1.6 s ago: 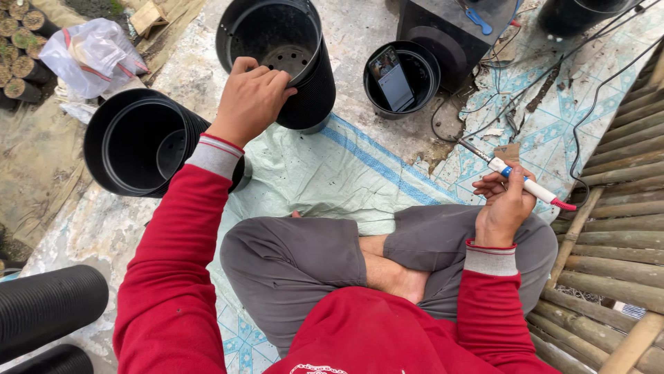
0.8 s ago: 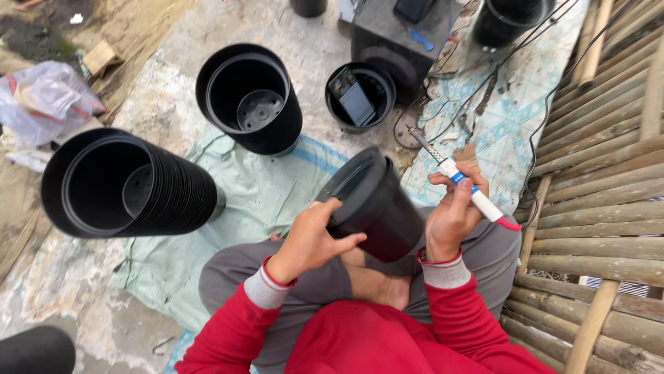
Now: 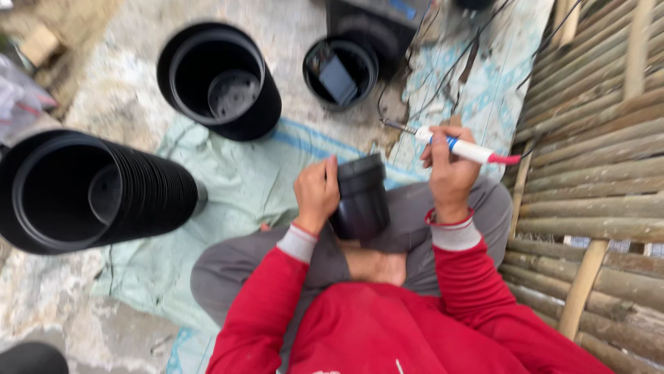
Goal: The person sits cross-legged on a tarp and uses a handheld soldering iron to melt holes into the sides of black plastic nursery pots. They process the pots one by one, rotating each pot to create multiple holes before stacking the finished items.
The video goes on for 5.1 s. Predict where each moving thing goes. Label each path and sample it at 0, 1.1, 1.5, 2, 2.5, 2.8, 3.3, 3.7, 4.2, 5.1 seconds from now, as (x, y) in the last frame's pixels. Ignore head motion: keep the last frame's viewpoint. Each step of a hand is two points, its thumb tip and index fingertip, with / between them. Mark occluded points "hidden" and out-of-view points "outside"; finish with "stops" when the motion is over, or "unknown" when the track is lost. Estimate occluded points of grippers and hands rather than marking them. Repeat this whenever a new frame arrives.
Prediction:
white soldering iron with blue band and red end: (449, 143) (413, 164) (405, 165) (398, 163) (394, 163) (463, 140) (438, 130) (416, 135) (418, 168) (415, 163)
worn gray-black plastic pot: (358, 187) (349, 171) (349, 170) (350, 170) (350, 170) (357, 170) (372, 175) (372, 176) (352, 171) (353, 171)
black plastic nursery pot: (360, 202) (353, 187) (353, 187) (353, 188) (354, 187) (358, 190) (372, 205) (373, 198) (355, 190) (355, 189)
left hand: (333, 159)/(331, 174) (337, 143)/(333, 162) (336, 142)/(333, 162) (336, 143)/(332, 165) (336, 142)/(332, 162) (328, 140)/(326, 158) (291, 143)/(321, 132) (353, 153)/(345, 167) (340, 143)/(338, 151) (343, 142)/(339, 150)
right hand: (437, 133)/(434, 131) (397, 154)/(398, 157) (388, 155)/(390, 160) (382, 155)/(384, 160) (379, 156)/(382, 161) (453, 124)/(446, 125) (437, 119)/(423, 121) (400, 126)/(397, 124) (404, 159)/(402, 161) (401, 155)/(398, 159)

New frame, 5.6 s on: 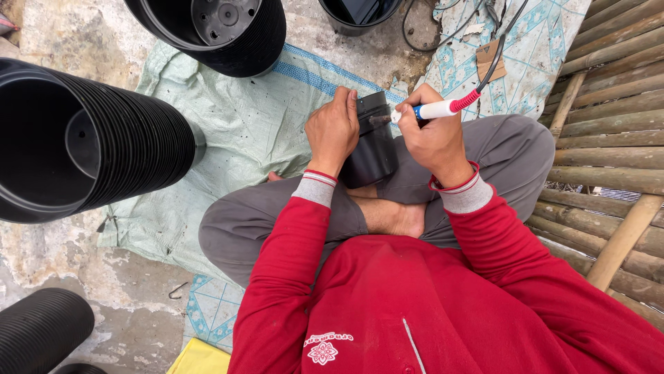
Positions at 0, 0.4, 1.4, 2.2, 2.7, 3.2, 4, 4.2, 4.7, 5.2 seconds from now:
white soldering iron with blue band and red end: (421, 111) (416, 113) (481, 72) (468, 111) (446, 116) (439, 111) (424, 109) (421, 110) (608, 117) (621, 110)
worn gray-black plastic pot: (365, 125) (364, 125) (396, 136) (369, 119) (368, 117) (368, 118) (367, 119) (367, 117) (327, 105) outside
black plastic nursery pot: (367, 145) (366, 146) (393, 169) (372, 139) (372, 137) (372, 138) (370, 139) (370, 137) (343, 127) outside
left hand: (353, 91)/(348, 103) (353, 92)/(347, 103) (318, 99)/(345, 97) (360, 93)/(349, 112) (358, 92)/(349, 109) (358, 92)/(348, 111) (354, 94)/(345, 112) (356, 94)/(345, 112) (264, 107)/(277, 115) outside
right hand: (404, 107)/(405, 112) (398, 109)/(400, 113) (487, 65)/(468, 66) (452, 95)/(447, 105) (430, 102)/(428, 109) (422, 99)/(421, 107) (405, 101)/(406, 106) (402, 102)/(405, 107) (640, 101)/(602, 113) outside/(624, 111)

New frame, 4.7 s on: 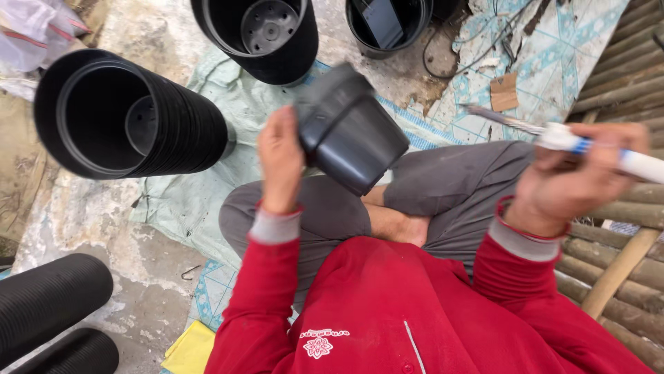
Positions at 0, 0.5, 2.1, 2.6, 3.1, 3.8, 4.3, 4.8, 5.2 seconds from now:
white soldering iron with blue band and red end: (581, 145) (593, 140) hidden hidden hidden (590, 3) (581, 6) (570, 10) (591, 8)
worn gray-black plastic pot: (342, 114) outside (195, 245) (181, 239) (205, 27) outside outside outside outside
black plastic nursery pot: (354, 134) outside hidden hidden hidden hidden hidden hidden hidden
black plastic nursery pot: (253, 19) (253, 19) (253, 19) (253, 19) (253, 19) (253, 19) (253, 19) outside outside
left hand: (289, 109)/(299, 118) outside (245, 288)/(247, 301) (239, 282)/(236, 293) (260, 94)/(257, 90) (290, 43)/(277, 30) (290, 46)/(277, 38) (283, 40)/(273, 39) (250, 32)/(228, 39)
right hand: (607, 133)/(577, 142) (630, 132)/(596, 142) unknown

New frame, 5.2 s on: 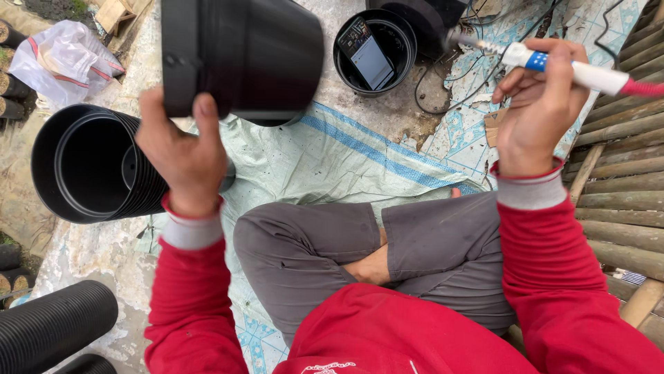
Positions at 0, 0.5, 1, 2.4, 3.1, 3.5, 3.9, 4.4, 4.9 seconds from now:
white soldering iron with blue band and red end: (545, 64) (501, 88) (452, 103) (422, 122) (412, 122) (407, 123) (458, 93) (438, 107) (439, 114)
worn gray-black plastic pot: (213, 54) (377, 132) (363, 136) (357, 127) (362, 129) (364, 131) (372, 142) (382, 148) (378, 145)
black plastic nursery pot: (252, 57) (390, 147) (367, 157) (363, 149) (366, 152) (366, 153) (372, 168) (384, 179) (380, 168)
left hand: (217, 96)/(198, 102) (374, 158)/(350, 125) (367, 125)/(358, 117) (351, 109)/(353, 109) (352, 111)/(354, 112) (353, 113)/(352, 116) (335, 118)/(332, 133) (330, 132)/(346, 112) (359, 131)/(350, 149)
right hand: (565, 54)/(538, 56) (511, 81)/(494, 72) (434, 92)/(431, 103) (404, 113)/(403, 118) (394, 114)/(396, 119) (389, 117)/(394, 121) (453, 85)/(445, 83) (432, 96)/(424, 101) (423, 104)/(420, 104)

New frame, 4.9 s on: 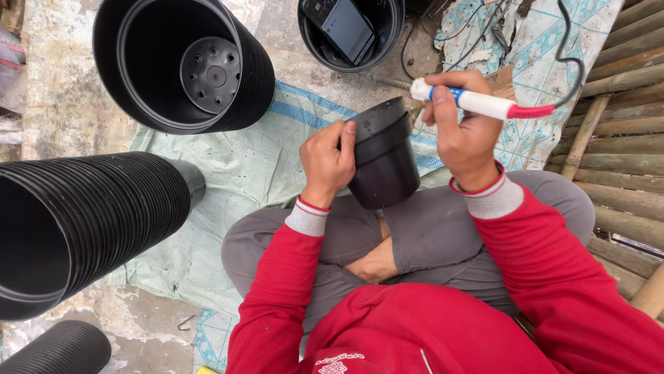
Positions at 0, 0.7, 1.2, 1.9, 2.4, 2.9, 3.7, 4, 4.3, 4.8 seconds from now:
white soldering iron with blue band and red end: (460, 99) (452, 121) (444, 126) (434, 130) (422, 128) (416, 128) (457, 74) (457, 78) (447, 97) (459, 98)
worn gray-black plastic pot: (378, 137) (364, 128) (363, 127) (365, 129) (364, 129) (364, 129) (371, 133) (382, 163) (385, 142) (379, 140)
black plastic nursery pot: (381, 161) (369, 150) (369, 149) (369, 151) (368, 151) (368, 151) (373, 167) (384, 199) (389, 176) (384, 164)
left hand: (354, 124)/(343, 144) (342, 105)/(336, 132) (343, 103)/(337, 130) (344, 105)/(338, 130) (343, 106)/(337, 131) (344, 106)/(338, 131) (296, 116)/(319, 126) (289, 122)/(323, 138) (314, 155)/(331, 124) (349, 131)/(343, 150)
right hand: (438, 88)/(433, 87) (430, 109)/(427, 114) (421, 113)/(420, 119) (408, 118)/(410, 123) (397, 120)/(403, 123) (391, 120)/(401, 124) (473, 64)/(448, 62) (473, 69)/(443, 70) (435, 86)/(428, 86) (437, 90)/(435, 87)

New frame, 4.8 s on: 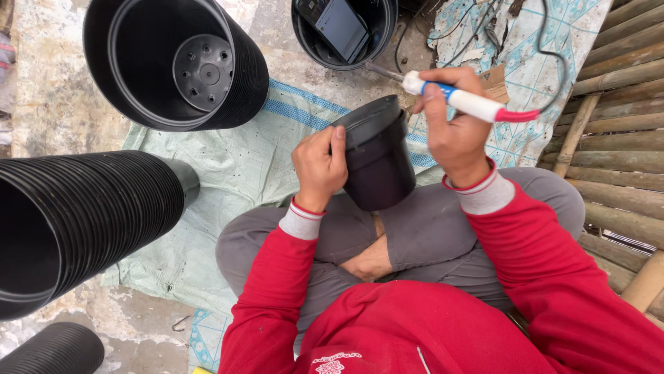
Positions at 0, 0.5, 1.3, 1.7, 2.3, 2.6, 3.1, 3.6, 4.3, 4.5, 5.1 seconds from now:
white soldering iron with blue band and red end: (449, 95) (441, 126) (425, 131) (414, 134) (403, 136) (399, 138) (610, 37) (601, 37) (581, 36) (579, 31) (588, 32)
worn gray-black plastic pot: (371, 137) (358, 131) (356, 128) (358, 129) (357, 131) (357, 133) (254, 166) outside (23, 94) (121, 48) (153, 47)
black plastic nursery pot: (377, 161) (363, 152) (361, 151) (363, 151) (362, 153) (362, 154) (285, 186) outside hidden hidden hidden
left hand: (342, 128)/(336, 147) (334, 105)/(334, 128) (335, 103)/(335, 128) (338, 104)/(336, 129) (338, 105)/(337, 129) (335, 110)/(335, 131) (175, 229)/(199, 203) (11, 351)/outside (163, 159)/(147, 145) (200, 113)/(185, 103) (233, 122)/(205, 91)
right hand: (428, 86)/(425, 84) (415, 113)/(416, 119) (401, 118)/(405, 124) (388, 123)/(400, 131) (376, 127)/(387, 131) (381, 130)/(390, 132) (649, 18)/(608, 40) (635, 7)/(596, 27) (612, 5)/(575, 34) (609, 7)/(576, 30) (614, 7)/(583, 28)

